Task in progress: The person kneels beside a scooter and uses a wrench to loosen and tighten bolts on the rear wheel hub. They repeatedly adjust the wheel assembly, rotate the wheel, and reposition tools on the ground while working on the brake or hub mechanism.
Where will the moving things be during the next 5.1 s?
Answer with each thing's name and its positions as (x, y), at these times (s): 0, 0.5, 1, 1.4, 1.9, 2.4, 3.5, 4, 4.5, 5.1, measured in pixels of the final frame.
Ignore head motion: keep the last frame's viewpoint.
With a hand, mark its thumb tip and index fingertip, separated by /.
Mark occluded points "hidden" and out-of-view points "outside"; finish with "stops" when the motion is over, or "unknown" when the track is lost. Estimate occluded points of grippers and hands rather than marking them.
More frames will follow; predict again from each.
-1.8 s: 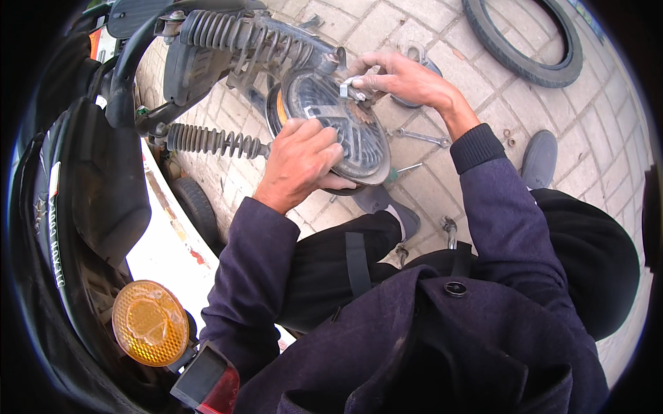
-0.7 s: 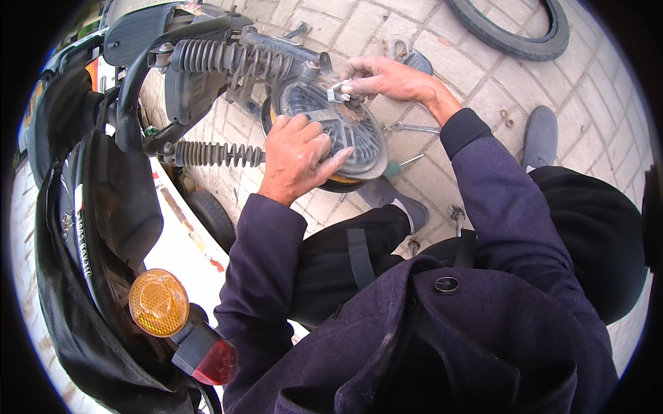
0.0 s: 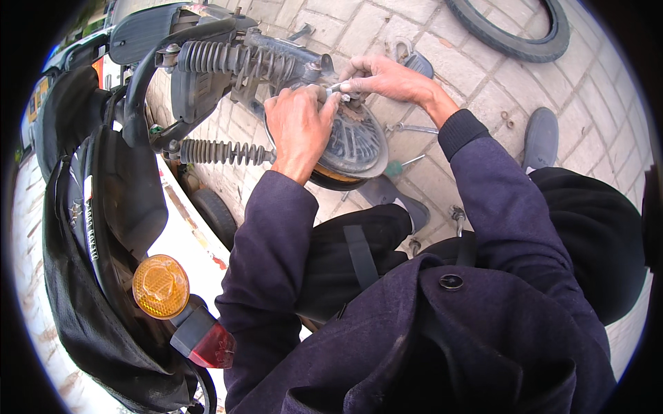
scooter wheel hub with orange rim band: (338, 137) (337, 137) (335, 136) (325, 131) (325, 128) (328, 132) (329, 134) (330, 138) stops
small metal axle adjuster bracket: (338, 91) (342, 88) (341, 88) (343, 90) (345, 88) (346, 87) (389, 54) (375, 93) (369, 96) (378, 95)
left hand: (340, 97)/(322, 99) (337, 95)/(320, 97) (335, 99)/(318, 97) (303, 131)/(264, 135) (313, 134)/(288, 145) (314, 140)/(291, 140) stops
right hand: (343, 89)/(341, 86) (353, 89)/(345, 82) (352, 90)/(343, 83) (352, 89)/(343, 84) (357, 87)/(346, 81) (358, 87)/(352, 83) (378, 64)/(379, 63) (374, 95)/(371, 88) (386, 109)/(377, 89) (391, 97)/(384, 92)

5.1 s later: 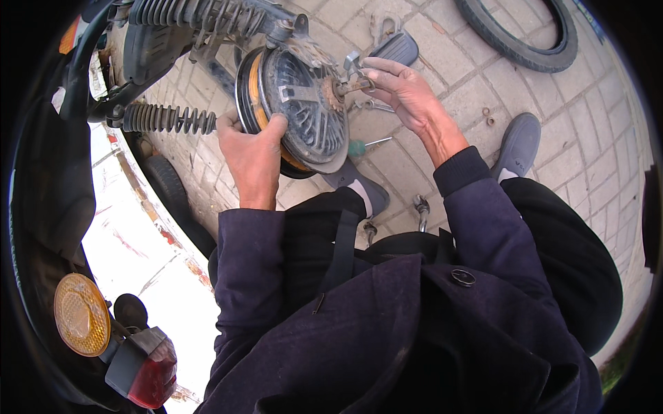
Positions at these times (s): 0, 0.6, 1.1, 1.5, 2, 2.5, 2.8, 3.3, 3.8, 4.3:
small metal axle adjuster bracket: (355, 68) (349, 86) (351, 73) (350, 72) (340, 71) (337, 72) (341, 72) (336, 63) (337, 68) (346, 61)
left hand: (277, 114)/(249, 110) (278, 114)/(248, 110) (279, 114)/(247, 109) (279, 115)/(247, 110) (281, 125)/(249, 121) (282, 132)/(252, 128) (285, 130)/(257, 130) (269, 115)/(250, 117) (276, 125)/(256, 125) (285, 113)/(259, 120)
right hand: (370, 72)/(363, 66) (369, 79)/(364, 76) (372, 84)/(367, 75) (368, 84)/(362, 77) (354, 80)/(358, 75) (352, 79)/(359, 74) (352, 81)/(361, 78) (348, 73)/(360, 73) (350, 76)/(364, 70) (351, 65)/(360, 68)

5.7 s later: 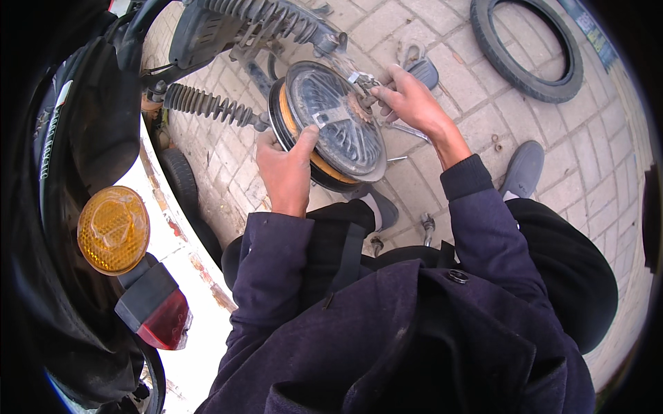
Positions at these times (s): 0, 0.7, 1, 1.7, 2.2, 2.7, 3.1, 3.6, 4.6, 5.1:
left hand: (309, 127)/(295, 127) (305, 121)/(291, 127) (302, 118)/(288, 128) (304, 123)/(289, 129) (303, 123)/(288, 127) (301, 119)/(289, 126) (301, 114)/(289, 121) (301, 109)/(290, 119) (290, 99)/(285, 109) (296, 109)/(285, 116)
right hand: (373, 90)/(383, 89) (372, 80)/(376, 83) (377, 84)/(377, 83) (376, 85)/(372, 78) (378, 87)/(373, 78) (379, 87)/(373, 77) (379, 85)/(374, 77) (379, 85)/(375, 76) (377, 86)/(372, 77) (359, 72)/(367, 72)

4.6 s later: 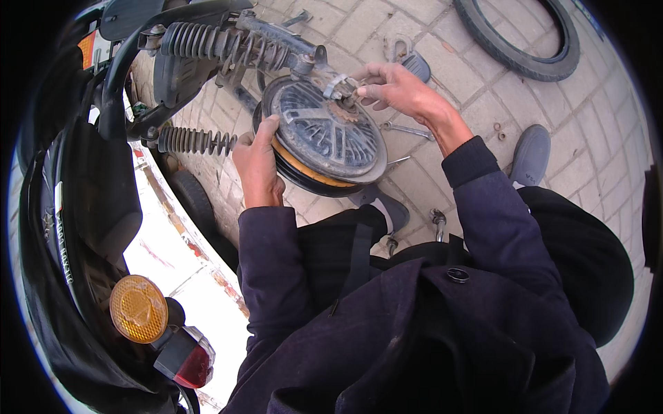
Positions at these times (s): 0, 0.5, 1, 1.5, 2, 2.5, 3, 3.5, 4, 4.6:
scooter wheel hub with orange rim band: (322, 135) (319, 134) (315, 136) (316, 138) (309, 138) (313, 138) stops
left hand: (272, 118)/(272, 127) (279, 126)/(273, 134) (278, 128)/(272, 138) (274, 119)/(268, 132) (278, 109)/(270, 124) (269, 89)/(272, 100) (274, 82)/(275, 93) (270, 87)/(271, 96) (274, 91)/(274, 100) (273, 77)/(276, 84)
right hand: (358, 90)/(353, 81) (333, 80)/(348, 76) (324, 85)/(349, 92) (325, 81)/(357, 99) (348, 68)/(348, 71) (353, 75)/(343, 68) (352, 85)/(341, 66) (358, 64)/(348, 67) (349, 70)/(349, 77) (353, 63)/(350, 63)

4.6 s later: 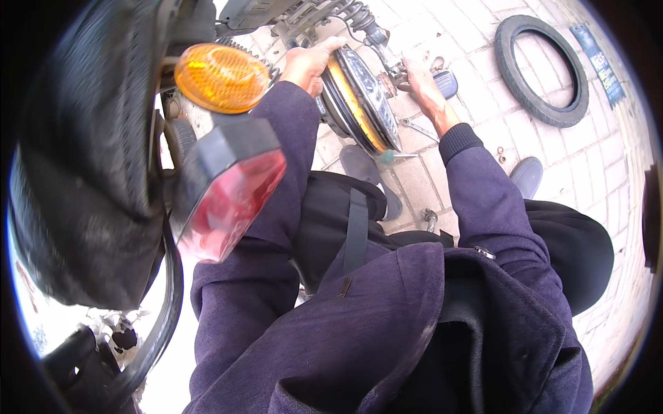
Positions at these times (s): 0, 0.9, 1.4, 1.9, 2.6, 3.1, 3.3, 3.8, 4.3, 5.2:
scooter wheel hub with orange rim band: (358, 101) (357, 93) (355, 99) (351, 103) (362, 101) (359, 98) (359, 97) (362, 97) (357, 102) (405, 123)
left hand: (345, 38)/(339, 47) (324, 46)/(334, 52) (318, 50)/(325, 56) (314, 48)/(323, 56) (322, 64)/(327, 70) (322, 60)/(323, 63) (317, 58)/(321, 58) (315, 61)/(320, 60) (315, 61)/(319, 65) (328, 98)/(339, 101)
right hand: (404, 58)/(397, 59) (388, 96)/(402, 99) (395, 97)/(384, 100) (392, 99)/(383, 110) (403, 97)/(392, 107) (403, 96)/(389, 103) (400, 97)/(394, 100) (405, 117)/(392, 120) (399, 126)/(380, 120) (408, 116)/(396, 109)

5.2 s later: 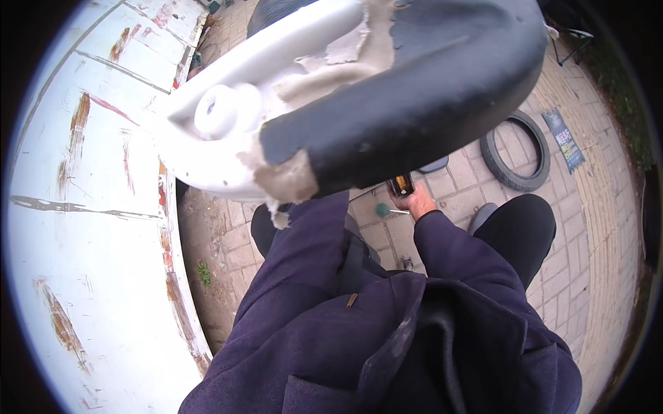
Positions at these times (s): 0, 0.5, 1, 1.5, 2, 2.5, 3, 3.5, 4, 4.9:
scooter wheel hub with orange rim band: (401, 185) (407, 143) (408, 144) (407, 146) (401, 146) (385, 164) (363, 159) (360, 163) (357, 165) (373, 152)
left hand: (343, 151)/(350, 157) (364, 157)/(366, 158) (362, 156)/(372, 169) (361, 155)/(370, 164) (361, 157)/(365, 158) (344, 156)/(350, 163) (337, 162)/(344, 165) stops
right hand: (405, 179)/(397, 171) (417, 170)/(406, 171) (421, 175)/(408, 180) (417, 175)/(406, 182) (415, 176)/(407, 178) (407, 182)/(396, 188) (425, 133)/(420, 137) (420, 147)/(410, 154) (417, 153)/(402, 156) (418, 131)/(404, 127)

